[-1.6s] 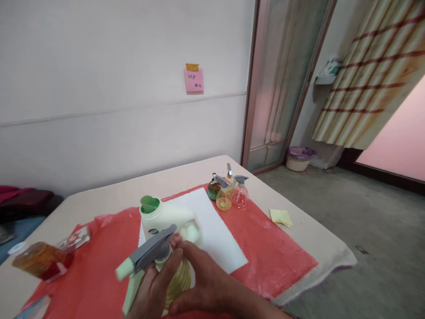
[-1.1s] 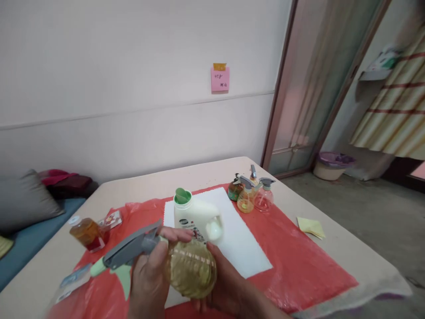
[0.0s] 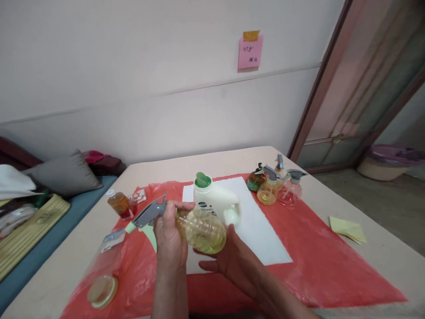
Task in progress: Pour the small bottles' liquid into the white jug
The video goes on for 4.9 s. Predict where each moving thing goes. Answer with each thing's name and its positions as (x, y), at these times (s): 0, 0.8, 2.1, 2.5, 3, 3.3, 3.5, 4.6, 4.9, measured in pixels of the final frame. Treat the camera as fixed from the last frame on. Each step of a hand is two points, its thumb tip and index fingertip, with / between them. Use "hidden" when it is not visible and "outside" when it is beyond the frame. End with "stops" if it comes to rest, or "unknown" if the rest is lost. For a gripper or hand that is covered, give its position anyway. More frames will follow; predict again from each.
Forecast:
ribbed yellow transparent bottle: (202, 230) (233, 200) (208, 157) (207, 155) (236, 194) (236, 207) (241, 207) (213, 224) (203, 230)
gray and green spray head with tube: (149, 215) (93, 248) (123, 221) (121, 221) (123, 226) (125, 226) (125, 226) (161, 213) (152, 213)
left hand: (172, 201)/(179, 207) (94, 226)/(121, 221) (136, 204)/(147, 206) (136, 204)/(147, 206) (130, 210)/(148, 209) (133, 209)/(151, 209) (132, 208)/(151, 209) (175, 200)/(188, 205) (167, 202)/(177, 208)
right hand: (223, 226)/(206, 220) (252, 201)/(244, 195) (203, 152)/(210, 136) (201, 154)/(209, 132) (254, 188)/(250, 181) (253, 203)/(249, 189) (258, 203)/(254, 190) (222, 237)/(231, 219) (214, 240)/(217, 222)

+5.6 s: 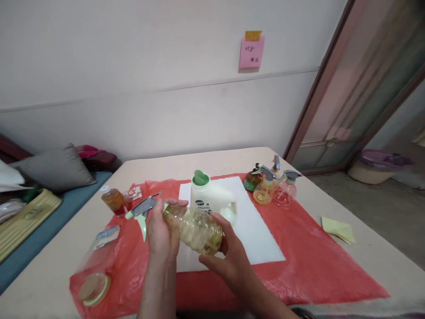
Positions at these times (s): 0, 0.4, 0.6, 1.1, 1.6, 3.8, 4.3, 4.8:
ribbed yellow transparent bottle: (197, 229) (198, 235) (196, 235) (192, 232) (195, 235) hidden (175, 189) (175, 189)
gray and green spray head with tube: (143, 207) (147, 207) (146, 207) (142, 209) (146, 207) hidden (164, 174) (164, 174)
right hand: (200, 258)/(208, 217) (204, 249)/(201, 232) (206, 244)/(200, 236) (203, 243)/(201, 223) (216, 223)/(193, 240) (266, 194)/(259, 199) (298, 191)/(302, 192) (259, 190)/(269, 181)

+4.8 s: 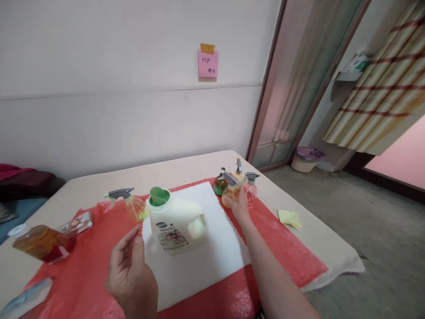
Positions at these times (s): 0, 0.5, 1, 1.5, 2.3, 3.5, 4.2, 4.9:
ribbed yellow transparent bottle: (229, 196) (233, 198) (187, 316) (161, 293) (145, 276) (196, 193) (164, 173) (176, 172)
gray and green spray head with tube: (230, 179) (242, 173) (145, 250) (109, 263) (23, 294) outside outside outside
left hand: (141, 232)/(134, 229) (155, 242)/(153, 235) (175, 259)/(179, 238) unknown
right hand: (226, 196)/(235, 185) (232, 192)/(238, 189) (191, 292)/(166, 270) (176, 263)/(147, 287) (169, 286)/(165, 248) (202, 198)/(205, 176) (156, 168)/(156, 147) (172, 164)/(179, 146)

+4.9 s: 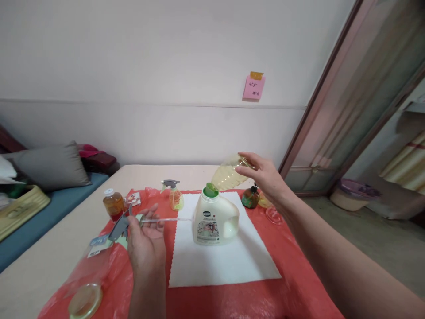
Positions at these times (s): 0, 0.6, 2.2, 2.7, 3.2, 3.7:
ribbed yellow transparent bottle: (231, 174) (242, 224) (223, 238) (217, 243) (211, 244) (207, 244)
gray and green spray head with tube: (119, 229) (134, 225) (176, 221) (173, 220) (170, 219) (167, 217)
left hand: (127, 215)/(145, 212) (138, 214)/(157, 211) (186, 212)/(197, 215) unknown
right hand: (235, 167)/(237, 154) (261, 220)/(253, 216) (239, 245)/(238, 230) (234, 243)/(227, 243) (218, 267)/(222, 233) (220, 254)/(216, 237)

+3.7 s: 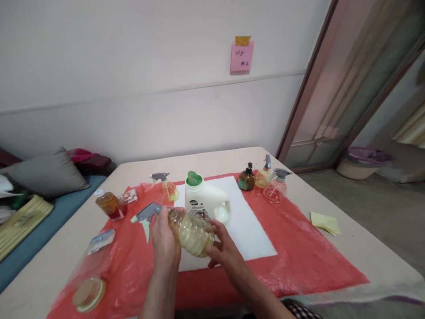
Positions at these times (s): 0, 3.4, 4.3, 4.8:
ribbed yellow transparent bottle: (192, 233) (166, 204) (168, 199) (168, 199)
gray and green spray head with tube: (147, 213) (152, 190) stops
left hand: (168, 204)/(173, 209) (164, 201)/(156, 197) (163, 203)/(159, 204) unknown
right hand: (204, 242)/(205, 224) (220, 215)/(216, 220) (256, 198)/(251, 202) (266, 188)/(285, 181)

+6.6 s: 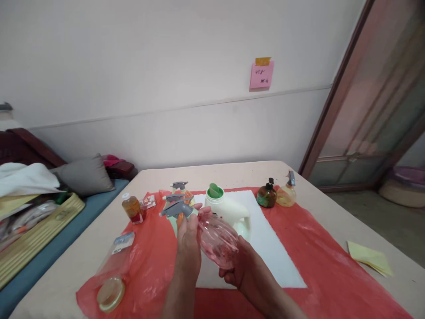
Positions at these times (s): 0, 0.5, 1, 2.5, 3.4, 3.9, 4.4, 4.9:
pink transparent bottle: (218, 240) (215, 244) (214, 245) (218, 243) (254, 195) (245, 186) (234, 172) (228, 169)
gray and green spray head with tube: (168, 207) (170, 215) (170, 215) (128, 233) (155, 221) (152, 220) (150, 221) (149, 220)
right hand: (234, 232)/(217, 237) (218, 268)/(228, 232) (229, 237)/(213, 235) (236, 256)/(226, 230) (269, 194)/(265, 183) (255, 181)/(258, 173) (234, 161)/(238, 153) (226, 157)/(232, 149)

